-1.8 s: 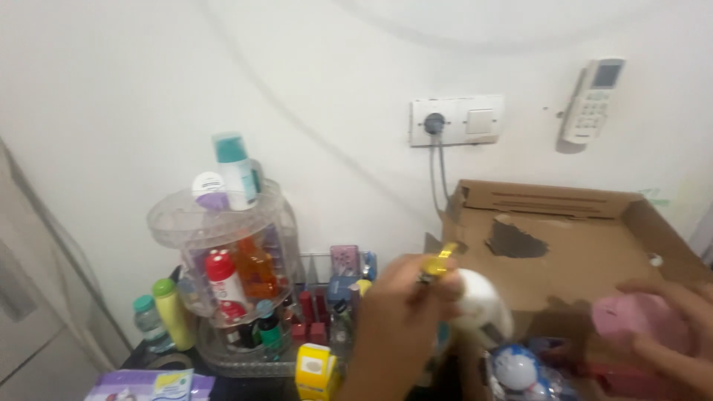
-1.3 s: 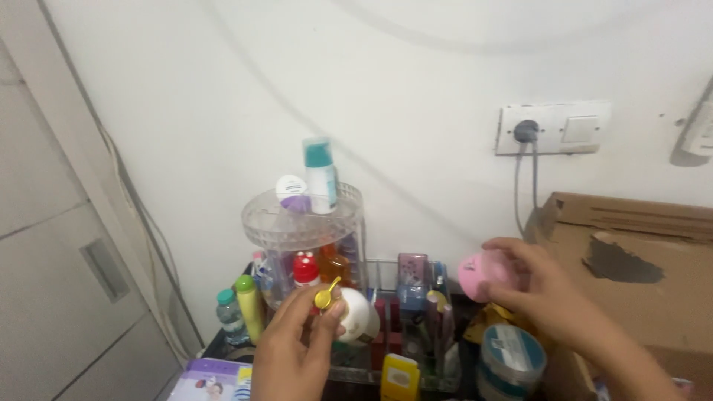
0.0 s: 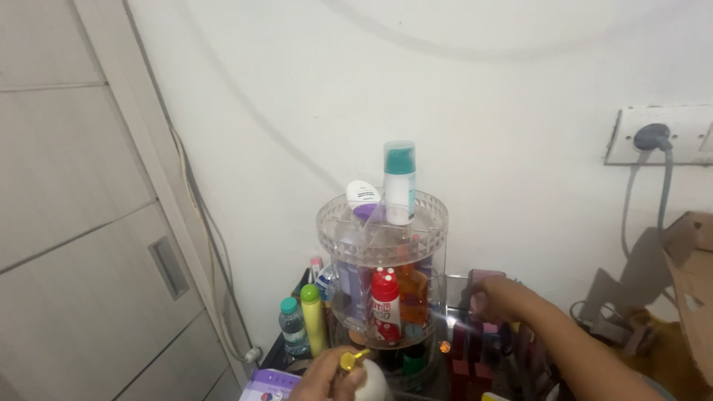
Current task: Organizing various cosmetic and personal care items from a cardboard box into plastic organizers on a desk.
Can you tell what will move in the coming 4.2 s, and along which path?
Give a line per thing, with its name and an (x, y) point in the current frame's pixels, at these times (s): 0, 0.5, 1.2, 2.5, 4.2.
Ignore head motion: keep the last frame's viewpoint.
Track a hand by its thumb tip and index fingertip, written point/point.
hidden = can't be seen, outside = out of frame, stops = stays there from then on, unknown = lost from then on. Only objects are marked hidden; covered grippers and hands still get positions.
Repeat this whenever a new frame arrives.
white pump bottle with gold nozzle: (369, 382) (296, 353) (246, 352) (300, 356) (289, 341)
purple and white flat packet: (271, 389) (271, 389) (271, 390) (295, 394) hidden
left hand: (359, 368)/(355, 357) (285, 330)/(277, 316) (224, 325)/(218, 317) (292, 324)/(286, 314) (357, 359)/(351, 349)
right hand: (478, 320)/(464, 300) (483, 277)/(493, 277) outside/(280, 391) outside/(324, 385) (457, 390)/(454, 379)

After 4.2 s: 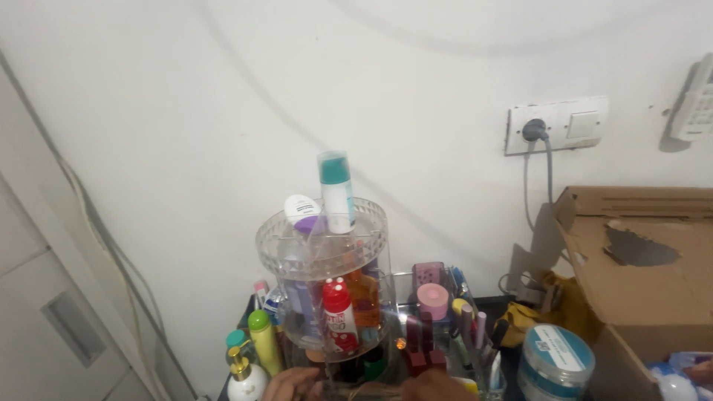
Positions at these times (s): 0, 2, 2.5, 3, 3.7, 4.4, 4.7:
right hand: (423, 378)/(419, 368) (412, 266)/(404, 266) (415, 267)/(406, 264) (455, 257)/(453, 245) outside/(696, 304) outside outside

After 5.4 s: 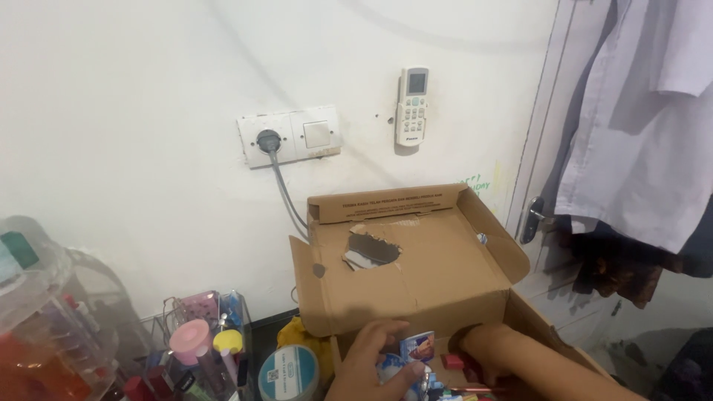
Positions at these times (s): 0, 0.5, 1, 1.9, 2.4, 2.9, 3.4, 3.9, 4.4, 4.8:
coral pink lipstick tube: (460, 363) (467, 335) (424, 294) (291, 332) (267, 333) (285, 332) (292, 335) stops
dark maroon lipstick tube: hidden hidden (412, 342) (278, 343) (195, 391) outside outside outside outside outside
left hand: (419, 364)/(402, 326) (423, 365)/(407, 330) (421, 375)/(405, 337) (240, 389)/(243, 364) outside/(142, 394) outside/(140, 399) outside outside outside outside/(167, 400)
right hand: (488, 381)/(467, 365) (475, 355)/(467, 341) (414, 328)/(410, 305) (285, 362)/(284, 332) (253, 353)/(255, 330) (276, 348)/(285, 327) (288, 352)/(294, 329) (288, 354)/(293, 329) (288, 359)/(294, 332) (292, 359)/(294, 330)

